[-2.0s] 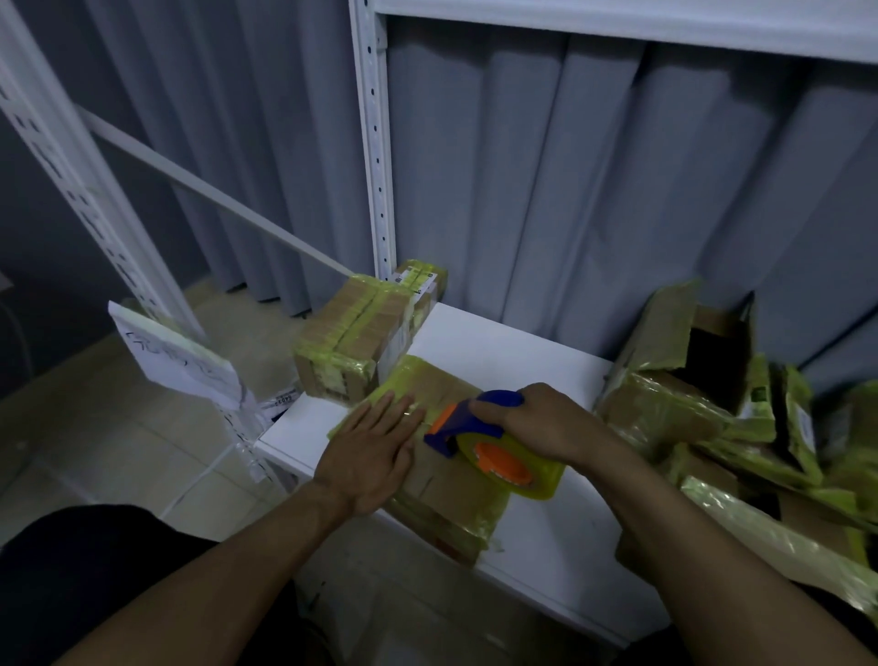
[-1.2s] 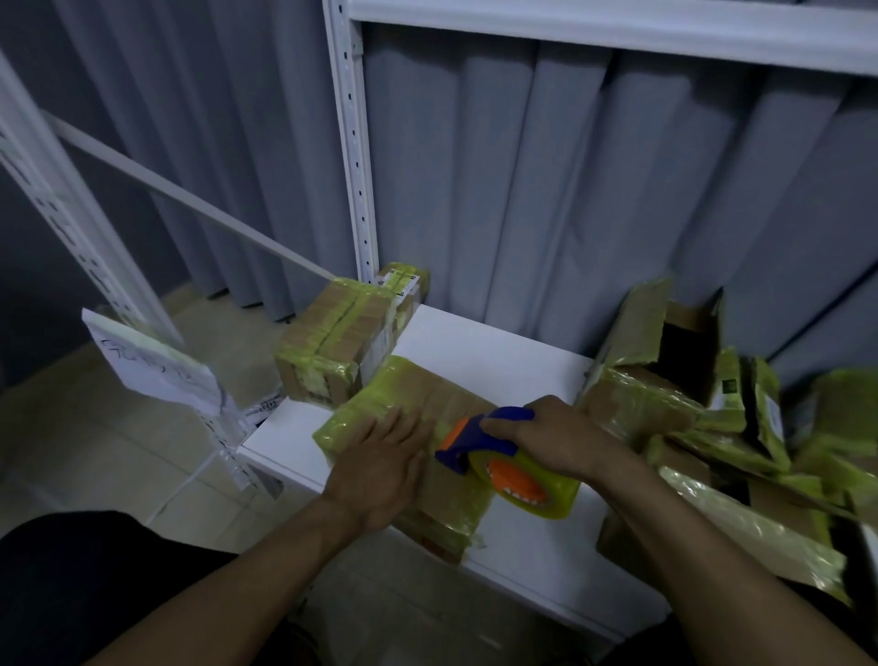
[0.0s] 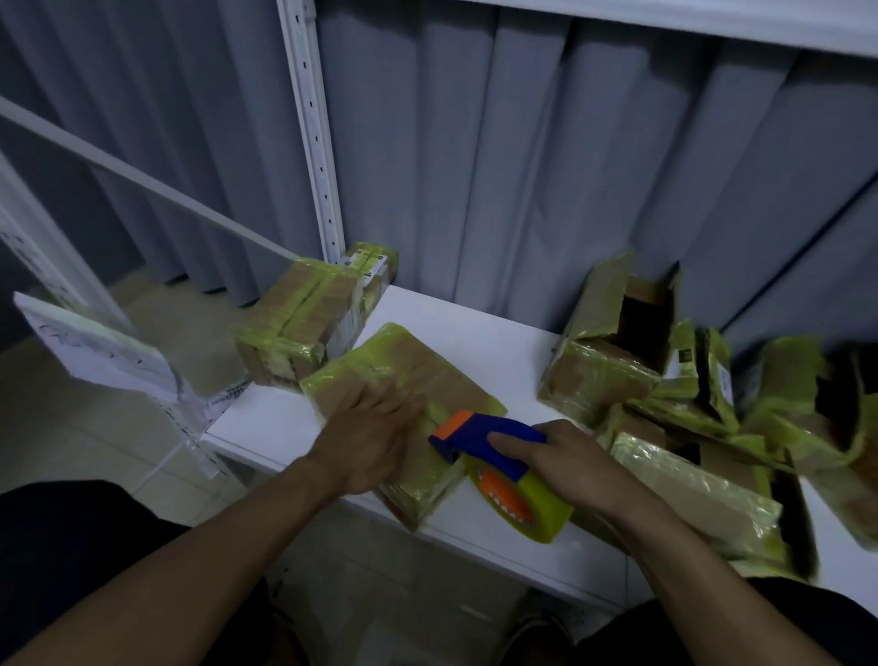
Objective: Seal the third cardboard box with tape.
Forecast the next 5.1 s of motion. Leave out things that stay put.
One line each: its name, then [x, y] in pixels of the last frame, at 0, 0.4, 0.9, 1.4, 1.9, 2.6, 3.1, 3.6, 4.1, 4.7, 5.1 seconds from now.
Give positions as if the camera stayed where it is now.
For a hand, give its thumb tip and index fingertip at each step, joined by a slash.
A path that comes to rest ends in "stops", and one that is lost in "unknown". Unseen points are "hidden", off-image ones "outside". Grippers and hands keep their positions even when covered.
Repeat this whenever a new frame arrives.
blue and orange tape dispenser: [499, 464] [503, 473] [536, 510] [517, 516] [532, 546] [510, 529] [502, 511] [538, 524] [557, 523] [522, 519] [490, 525]
cardboard box with yellow tape: [403, 416] [402, 412] [412, 411] [411, 407] [413, 408] [413, 408] [414, 407] [412, 407] [440, 407] [443, 395] [443, 395]
left hand: [403, 433]/[422, 393] [442, 486]/[436, 408] [440, 476]/[442, 404] [444, 470]/[457, 422] [449, 454]/[459, 424] [451, 451]/[461, 428] [453, 449]/[462, 428] [471, 460]/[461, 425] [463, 462]/[454, 421] [420, 443]/[424, 435] [413, 473]/[426, 475]
right hand: [490, 432]/[517, 469] [487, 441]/[515, 481] [518, 479]/[554, 521] [505, 499]/[522, 526] [512, 517]/[546, 568] [483, 493]/[515, 530] [479, 480]/[502, 503] [515, 485]/[556, 534] [544, 493]/[578, 546] [514, 500]/[538, 533] [485, 521]/[511, 541]

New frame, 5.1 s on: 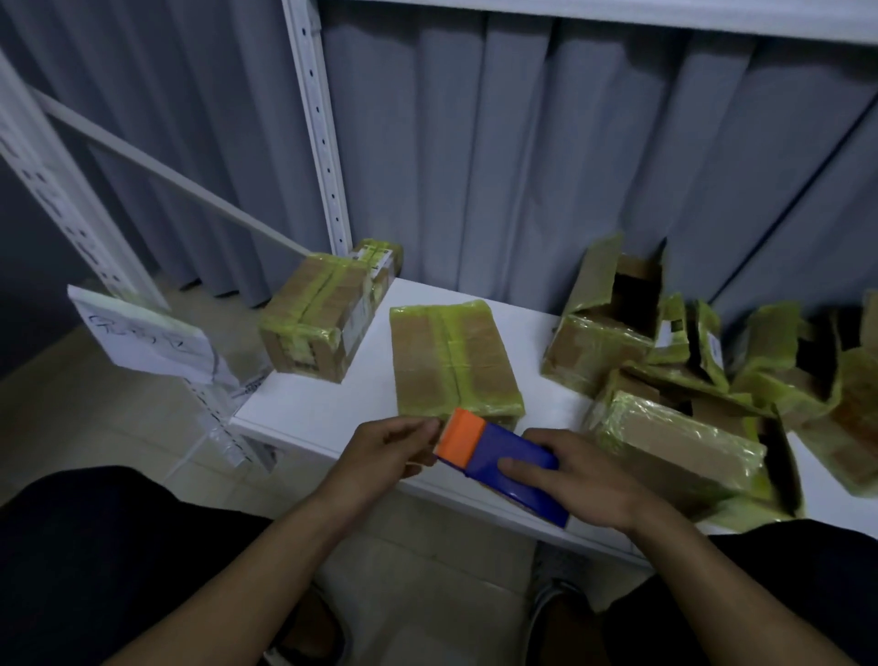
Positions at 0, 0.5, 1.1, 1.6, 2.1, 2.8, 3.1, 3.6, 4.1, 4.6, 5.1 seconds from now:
blue and orange tape dispenser: [503, 464] [501, 459] [493, 459] [491, 452] [474, 429] [445, 418] [445, 411] [451, 410] [458, 414] [443, 441] [465, 442]
left hand: [433, 423]/[444, 425] [423, 422]/[440, 429] [423, 421]/[430, 425] [374, 408]/[379, 417] [359, 402]/[363, 410] [378, 417]/[385, 422] [391, 415]/[398, 417] [405, 421]/[407, 407] [411, 422]/[417, 396] [397, 451]/[401, 417] [400, 442]/[403, 420]
right hand: [499, 460]/[523, 478] [502, 456]/[509, 469] [492, 451]/[505, 467] [481, 445]/[508, 461] [460, 446]/[500, 438] [427, 422]/[473, 401] [425, 418]/[471, 394] [431, 418]/[477, 395] [436, 420]/[483, 405] [420, 445]/[472, 431] [446, 452]/[497, 438]

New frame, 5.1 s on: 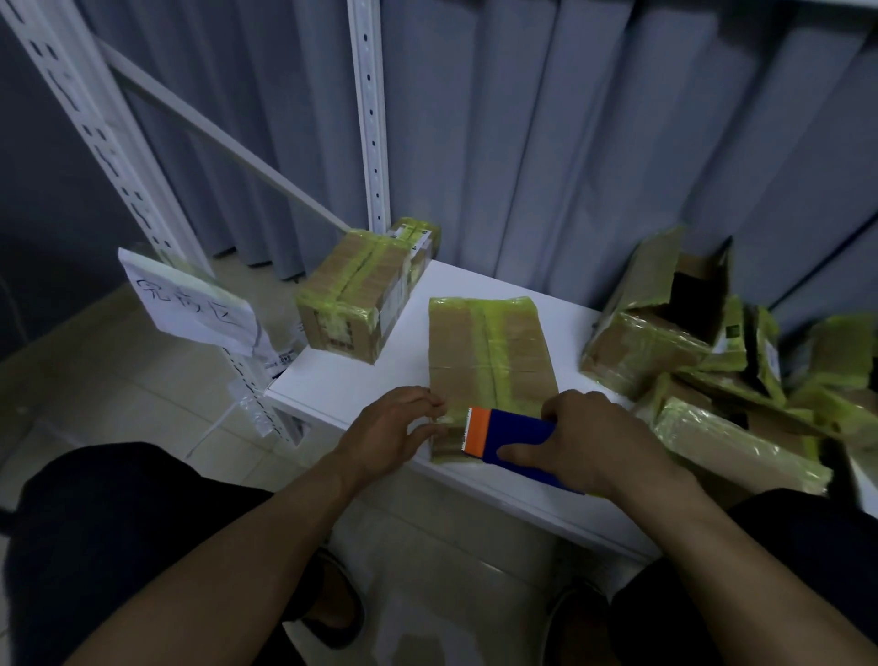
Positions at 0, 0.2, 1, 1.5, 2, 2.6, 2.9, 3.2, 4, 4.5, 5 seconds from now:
blue and orange tape dispenser: [513, 439] [524, 430] [511, 427] [540, 435] [535, 434] [525, 441] [542, 445] [546, 443] [555, 447] [549, 447] [566, 464]
cardboard box with yellow tape: [490, 371] [491, 373] [481, 368] [474, 373] [470, 376] [469, 376] [466, 376] [462, 375] [448, 372] [451, 369] [444, 365]
left hand: [439, 431]/[442, 409] [438, 429]/[442, 408] [441, 431]/[457, 409] [427, 419]/[437, 407] [422, 432]/[436, 407] [441, 428]/[466, 406] [433, 425]/[457, 406] [439, 428]/[474, 407] [447, 414]/[453, 403] [466, 435]/[472, 417] [453, 424]/[455, 414]
right hand: [494, 449]/[546, 438] [508, 444]/[556, 427] [484, 432]/[537, 422] [519, 436]/[571, 431] [512, 439]/[559, 422] [508, 444]/[553, 440] [527, 446]/[576, 444] [523, 447]/[577, 433] [537, 449]/[590, 455] [531, 449]/[581, 450] [551, 465]/[597, 476]

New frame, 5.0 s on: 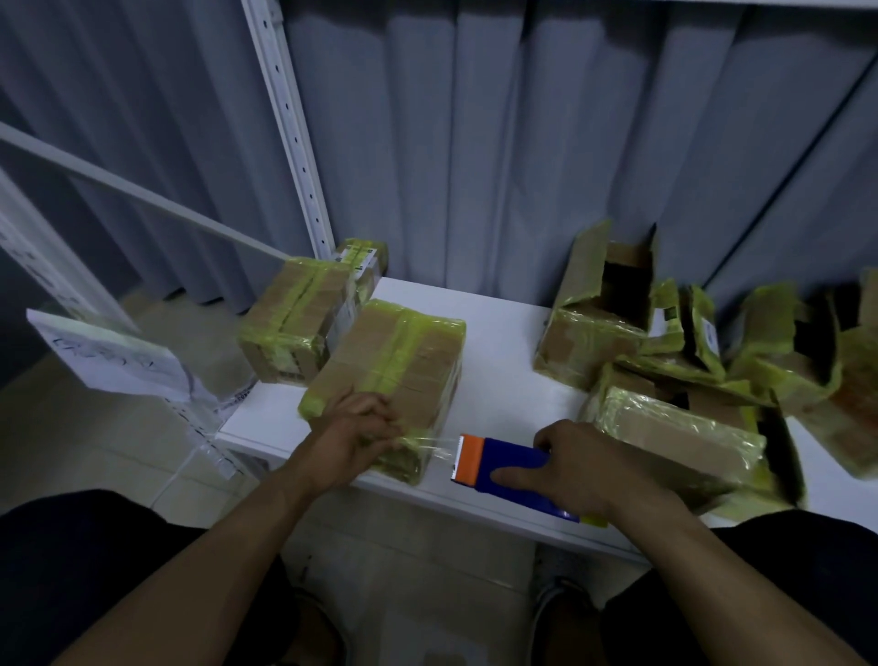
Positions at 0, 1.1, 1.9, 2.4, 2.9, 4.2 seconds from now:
blue and orange tape dispenser: [508, 470] [469, 454] [516, 403] [527, 409] [514, 440] [455, 488]
cardboard box with yellow tape: [390, 384] [386, 382] [424, 395] [407, 385] [437, 385] [432, 387]
left hand: [400, 444]/[402, 433] [424, 459]/[399, 438] [381, 455]/[406, 421] [468, 448]/[435, 405] [422, 432]/[423, 381] [387, 448]/[401, 467]
right hand: [491, 474]/[540, 476] [451, 450]/[502, 449] [512, 392]/[542, 429] [524, 395]/[551, 432] [507, 427]/[529, 454] [457, 494]/[474, 492]

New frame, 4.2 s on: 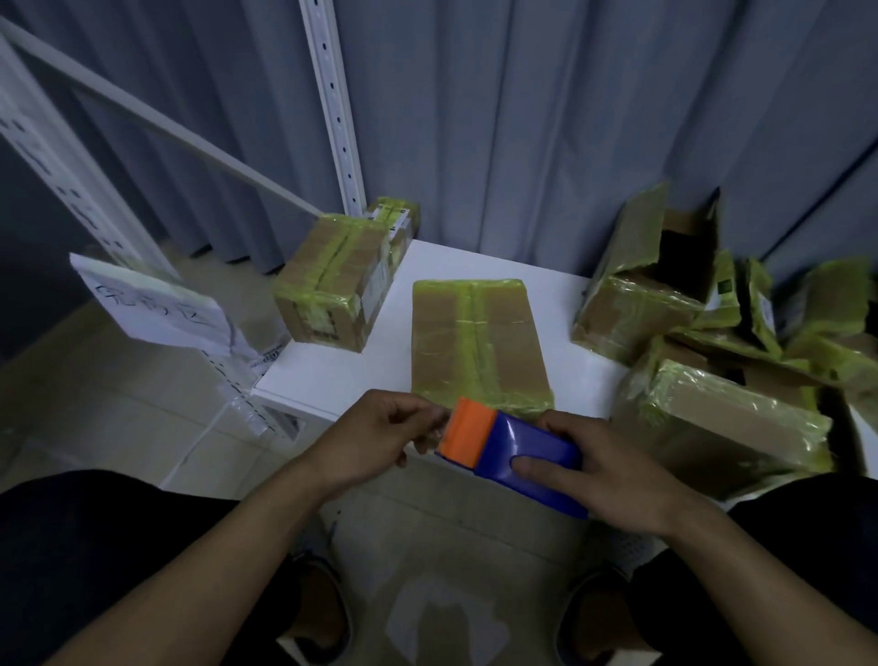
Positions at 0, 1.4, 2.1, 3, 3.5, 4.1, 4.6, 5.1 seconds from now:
blue and orange tape dispenser: [510, 453] [472, 426] [465, 411] [485, 413] [492, 417] [536, 416] [528, 411] [529, 412]
left hand: [439, 409]/[453, 429] [359, 392]/[370, 402] [403, 396]/[410, 395] [430, 420]/[438, 387] [439, 415]/[443, 389] [439, 420]/[447, 385] [464, 414]/[458, 393] [444, 413]/[460, 382]
right hand: [515, 459]/[529, 458] [448, 434]/[506, 424] [443, 421]/[495, 395] [460, 422]/[514, 401] [470, 426]/[517, 410] [513, 428]/[571, 410] [504, 419]/[564, 404] [514, 422]/[563, 408]

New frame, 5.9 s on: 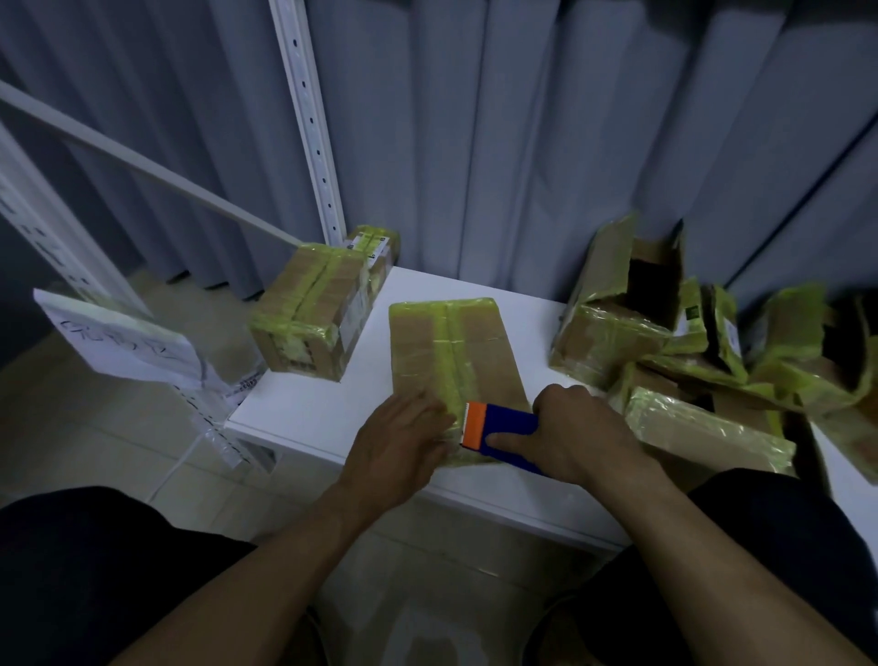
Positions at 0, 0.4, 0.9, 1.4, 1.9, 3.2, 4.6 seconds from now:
blue and orange tape dispenser: [506, 434] [492, 444] [478, 451] [485, 467] [506, 466] [523, 463] [535, 473]
cardboard box with yellow tape: [456, 375] [442, 379] [414, 385] [420, 389] [421, 389] [426, 381] [429, 377]
left hand: [442, 452]/[449, 421] [418, 438]/[429, 421] [394, 440]/[402, 427] [394, 446]/[404, 430] [392, 442]/[402, 429] [401, 427]/[421, 421] [426, 438]/[454, 418]
right hand: [485, 436]/[543, 427] [488, 492]/[508, 448] [478, 496]/[492, 452] [483, 509]/[465, 428] [504, 498]/[491, 431] [524, 493]/[509, 430] [535, 510]/[520, 438]

